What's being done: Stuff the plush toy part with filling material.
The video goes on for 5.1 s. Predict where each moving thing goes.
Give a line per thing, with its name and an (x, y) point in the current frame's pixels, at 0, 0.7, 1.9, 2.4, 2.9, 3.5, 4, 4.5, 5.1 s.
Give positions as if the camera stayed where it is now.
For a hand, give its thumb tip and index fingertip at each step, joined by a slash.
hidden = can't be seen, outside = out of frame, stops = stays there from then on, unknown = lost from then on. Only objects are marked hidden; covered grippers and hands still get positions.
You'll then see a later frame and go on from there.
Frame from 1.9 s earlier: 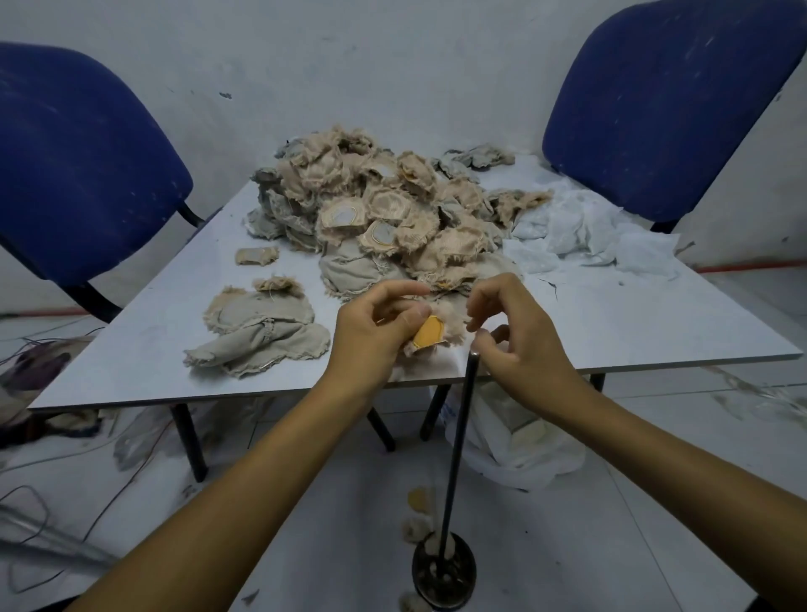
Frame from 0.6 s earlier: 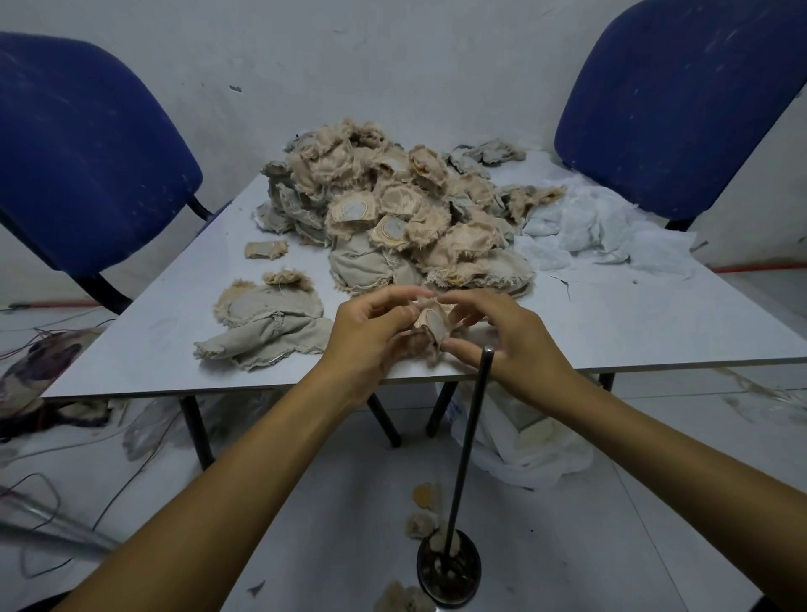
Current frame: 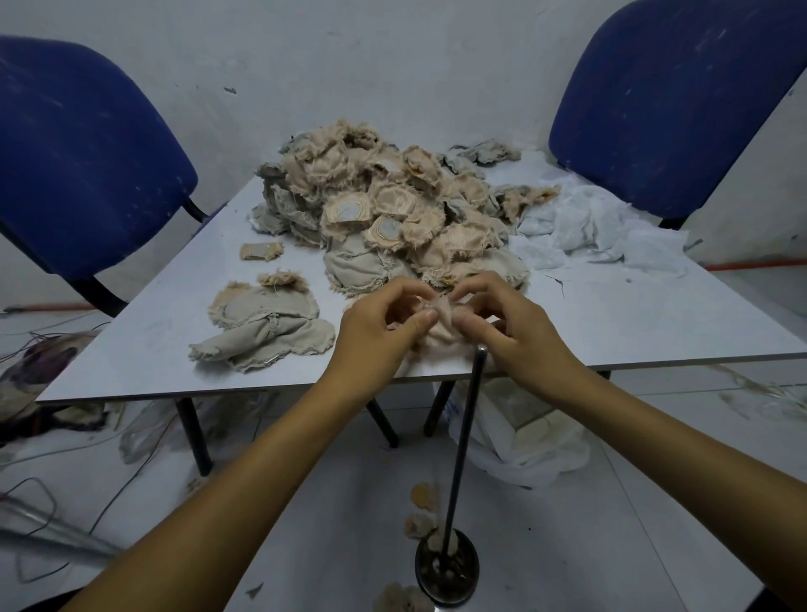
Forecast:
small tan plush piece with orange patch: (440, 318) (478, 331) (480, 359) (463, 304) (378, 489) stops
small tan plush piece: hidden hidden (435, 325) (426, 331) (419, 336) (425, 332) (433, 346) (450, 331) (459, 316)
left hand: (431, 314)/(437, 297) (472, 342)/(471, 342) (459, 377)/(449, 376) (433, 312)/(423, 318) (381, 339)/(422, 329) (411, 309)/(426, 309) (427, 324)/(443, 327) (446, 327)/(437, 328) (460, 325)/(446, 324)
right hand: (450, 317)/(449, 299) (479, 318)/(484, 325) (473, 383)/(483, 374) (488, 330)/(494, 315) (444, 339)/(435, 321) (445, 342)/(436, 311) (447, 343)/(451, 334) (454, 319)/(456, 335) (475, 295)/(476, 315)

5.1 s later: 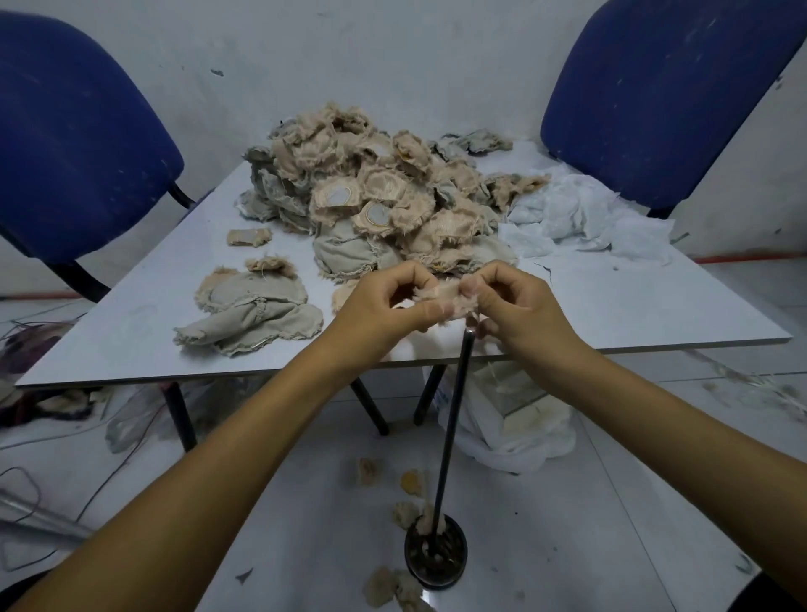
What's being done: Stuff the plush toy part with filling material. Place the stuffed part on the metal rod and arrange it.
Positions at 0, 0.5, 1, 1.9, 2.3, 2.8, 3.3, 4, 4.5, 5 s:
small tan plush piece: (446, 300) (439, 299) (439, 304) (358, 520) stops
gray plush toy skin with pink tip: (475, 256) (475, 256) (475, 256) (475, 256) (461, 266) (480, 229) (460, 260) (467, 196) (473, 273) (455, 311)
left hand: (448, 308)/(434, 307) (435, 279)/(423, 307) (429, 312)/(427, 296) (372, 280)/(405, 274) (395, 311)/(418, 292) (445, 262)/(428, 188) (446, 263)/(440, 235) (443, 208)/(438, 180) (479, 265)/(474, 236) (466, 284)/(455, 293)
right hand: (462, 279)/(464, 299) (447, 293)/(458, 304) (457, 308)/(456, 301) (495, 299)/(477, 281) (469, 309)/(444, 284) (488, 248)/(482, 216) (473, 269)/(510, 275) (487, 265)/(478, 226) (488, 258)/(483, 243) (462, 300)/(467, 288)

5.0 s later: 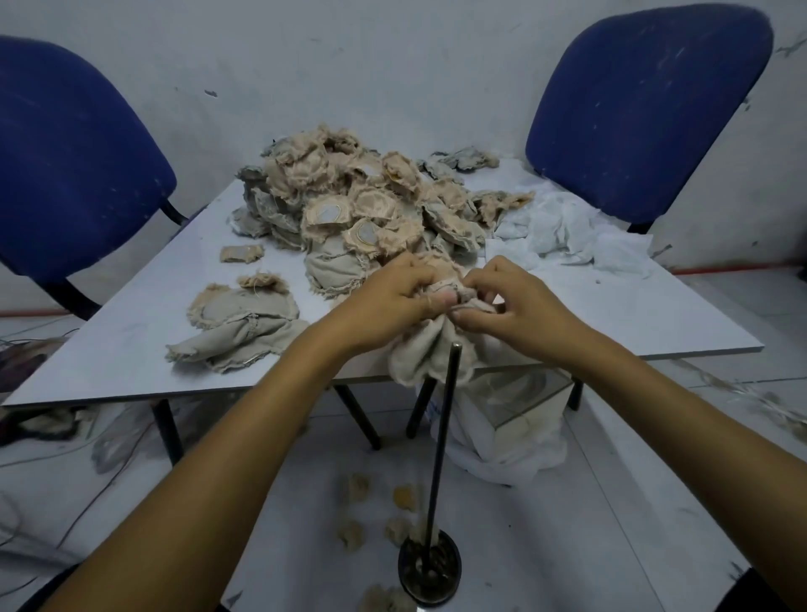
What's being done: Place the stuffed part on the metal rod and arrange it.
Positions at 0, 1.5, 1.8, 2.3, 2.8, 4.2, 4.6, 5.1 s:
gray plush toy skin with pink tip: (439, 328) (450, 379) (448, 432) (462, 343) (453, 336) (470, 367) (453, 416) (464, 330)
left hand: (454, 299)/(444, 308) (421, 398)/(435, 365) (439, 442)/(439, 415) (453, 323)/(431, 322) (434, 322)/(424, 315) (437, 363)/(432, 354) (439, 440)/(430, 416) (453, 330)/(445, 322)
right hand: (451, 315)/(455, 303) (462, 359)/(478, 348) (459, 409)/(465, 397) (475, 321)/(500, 330) (466, 333)/(480, 330) (465, 375)/(465, 355) (455, 441)/(462, 417) (473, 337)/(492, 333)

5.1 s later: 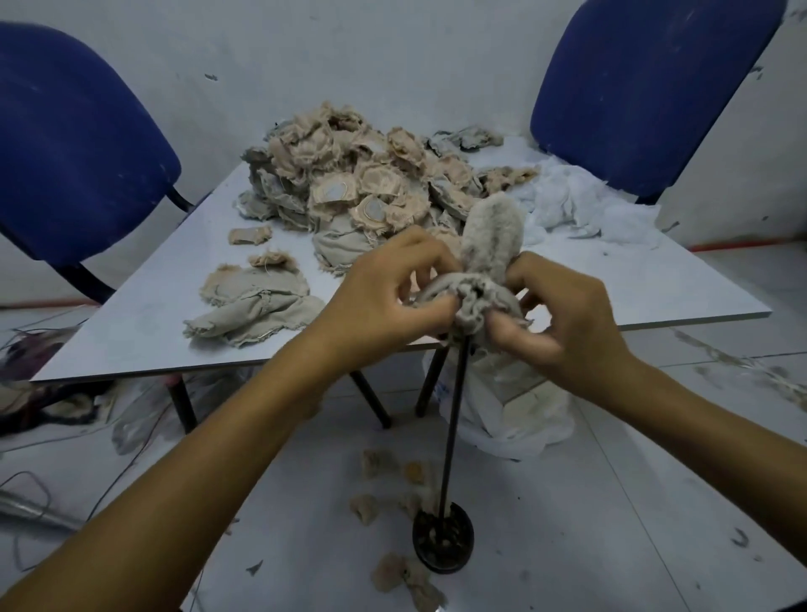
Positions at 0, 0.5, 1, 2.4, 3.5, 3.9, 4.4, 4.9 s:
gray plush toy skin with pink tip: (479, 278) (473, 256) (482, 267) (465, 377) (460, 263) (475, 255) (474, 271) (447, 275)
left hand: (464, 293)/(456, 286) (475, 276)/(465, 270) (474, 279)/(474, 287) (442, 416)/(449, 387) (444, 258)/(436, 267) (461, 243)/(452, 259) (499, 279)/(470, 285) (433, 268)/(432, 278)
right hand: (483, 301)/(502, 298) (486, 260)/(517, 275) (498, 272)/(517, 284) (474, 428)/(460, 402) (479, 284)/(464, 277) (483, 269)/(489, 272) (485, 268)/(503, 284) (441, 293)/(458, 298)

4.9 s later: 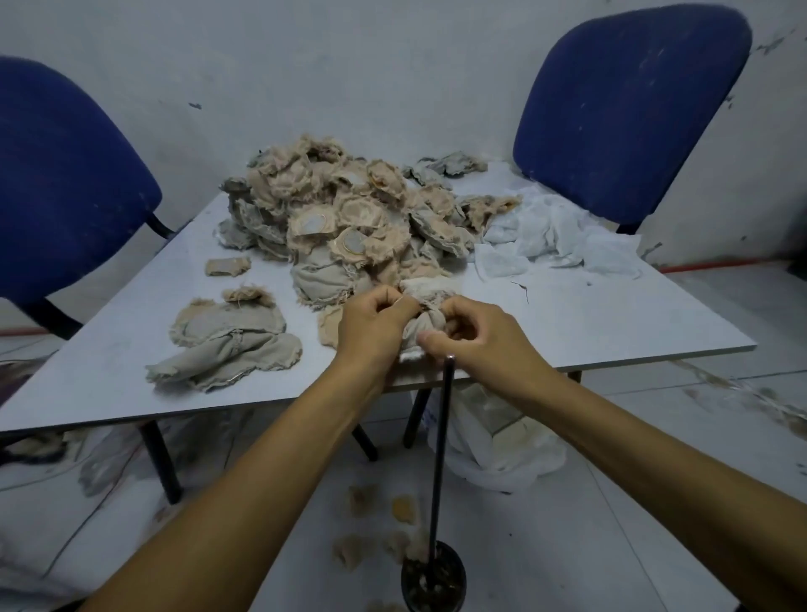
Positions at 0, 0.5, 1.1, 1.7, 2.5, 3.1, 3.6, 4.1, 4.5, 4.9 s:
gray plush toy skin with pink tip: (426, 313) (432, 319) (428, 315) (424, 307) (427, 303) (435, 304) (402, 319) (406, 326) (403, 302) (398, 317)
left hand: (413, 304)/(410, 316) (452, 333)/(435, 333) (419, 310)/(410, 325) (436, 330)/(422, 333) (419, 321)/(415, 325) (448, 338)/(427, 279) (414, 327)/(402, 308) (404, 327)/(408, 305) (390, 303)/(390, 276) (400, 323)/(397, 294)
right hand: (419, 332)/(438, 337) (441, 309)/(447, 325) (425, 331)/(445, 345) (439, 308)/(445, 326) (430, 306)/(441, 328) (452, 304)/(458, 325) (433, 310)/(425, 307) (429, 324)/(429, 330) (439, 305)/(449, 309) (421, 307)/(421, 315)

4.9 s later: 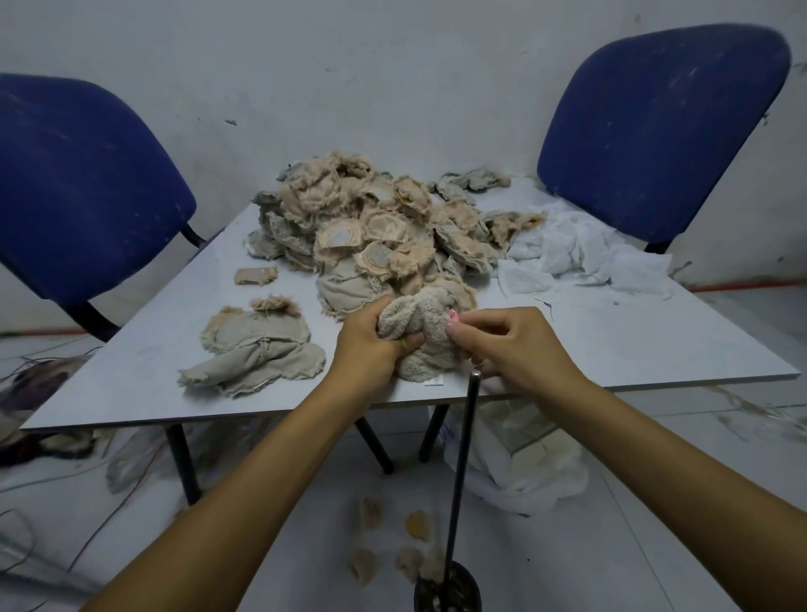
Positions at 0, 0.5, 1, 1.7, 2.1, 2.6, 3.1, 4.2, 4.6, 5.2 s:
gray plush toy skin with pink tip: (421, 332) (414, 300) (467, 342) (476, 380) (471, 368) (472, 306) (460, 349) (490, 402) (490, 400) (481, 414)
left hand: (422, 338)/(420, 309) (374, 311)/(371, 297) (441, 356)/(445, 349) (461, 336)/(462, 334) (447, 318)/(453, 305) (420, 294)/(451, 265) (459, 354)/(444, 321) (444, 412)/(419, 401) (475, 393)/(467, 371) (471, 395)/(462, 401)
right hand: (445, 323)/(445, 330) (495, 286)/(492, 289) (504, 302)/(488, 294) (488, 334)/(477, 339) (467, 344)/(483, 331) (496, 313)/(501, 286) (498, 346)/(492, 334) (502, 406)/(487, 368) (494, 394)/(485, 380) (478, 421)/(477, 353)

